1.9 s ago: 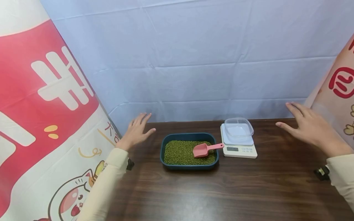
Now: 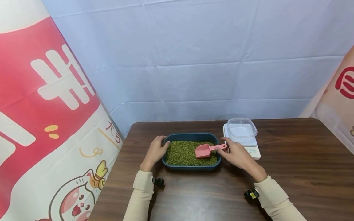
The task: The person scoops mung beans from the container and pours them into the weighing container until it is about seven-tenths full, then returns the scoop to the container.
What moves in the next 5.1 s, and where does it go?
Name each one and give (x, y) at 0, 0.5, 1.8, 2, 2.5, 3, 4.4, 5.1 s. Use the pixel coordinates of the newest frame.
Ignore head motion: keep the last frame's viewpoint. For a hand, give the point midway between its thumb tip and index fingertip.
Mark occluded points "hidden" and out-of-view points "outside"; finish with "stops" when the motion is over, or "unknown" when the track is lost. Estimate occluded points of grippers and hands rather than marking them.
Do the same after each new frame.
dark teal tub of mung beans: (191, 152) (192, 152) (196, 155) (198, 156) (202, 159) (206, 162) (216, 165) (216, 165)
pink plastic scoop: (206, 150) (206, 150) (206, 150) (206, 150) (206, 150) (206, 150) (206, 150) (229, 162)
left hand: (173, 139) (172, 140) (174, 143) (175, 144) (179, 146) (182, 149) (190, 152) (192, 152)
right hand: (223, 143) (220, 145) (225, 148) (227, 149) (231, 152) (235, 156) (245, 158) (245, 162)

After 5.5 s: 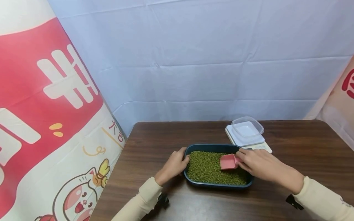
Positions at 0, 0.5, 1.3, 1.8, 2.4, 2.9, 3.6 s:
pink plastic scoop: (231, 161) (242, 158) (238, 165) (232, 166) (227, 165) (221, 170) (224, 167)
right hand: (242, 163) (254, 159) (249, 167) (243, 169) (236, 167) (232, 170) (236, 169)

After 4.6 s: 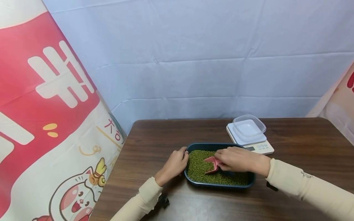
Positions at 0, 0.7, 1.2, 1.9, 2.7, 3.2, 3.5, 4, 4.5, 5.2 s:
pink plastic scoop: (213, 164) (207, 162) (204, 166) (203, 166) (202, 166) (201, 166) (203, 164) (205, 161) (210, 158) (220, 153)
right hand: (223, 164) (215, 161) (211, 166) (211, 166) (212, 166) (214, 165) (217, 164) (220, 162) (225, 159) (236, 155)

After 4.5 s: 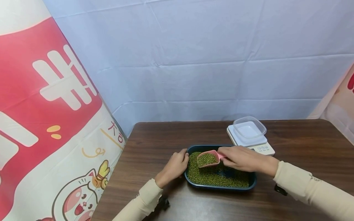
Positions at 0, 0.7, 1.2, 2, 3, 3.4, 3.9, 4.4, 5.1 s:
pink plastic scoop: (211, 158) (221, 154) (227, 149) (238, 143) (247, 137) (252, 132) (258, 128) stops
right hand: (226, 160) (237, 155) (243, 152) (253, 147) (262, 140) (267, 136) (271, 131) (273, 129) (273, 128)

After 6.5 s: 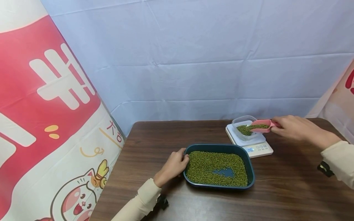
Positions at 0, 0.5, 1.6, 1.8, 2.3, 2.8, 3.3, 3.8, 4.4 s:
pink plastic scoop: (263, 126) (263, 126) (261, 124) (259, 125) (248, 133) (245, 144) (242, 149) (239, 152) (236, 153)
right hand: (276, 129) (276, 129) (274, 125) (271, 126) (260, 132) (258, 143) (250, 147) (247, 150) (243, 151)

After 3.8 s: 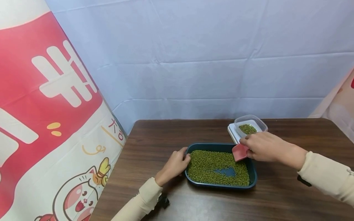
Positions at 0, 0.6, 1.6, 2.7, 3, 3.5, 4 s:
pink plastic scoop: (241, 152) (238, 153) (231, 153) (223, 152) (222, 152) (218, 152) (217, 152)
right hand: (250, 150) (245, 151) (240, 150) (233, 151) (231, 151) (227, 150) (226, 151)

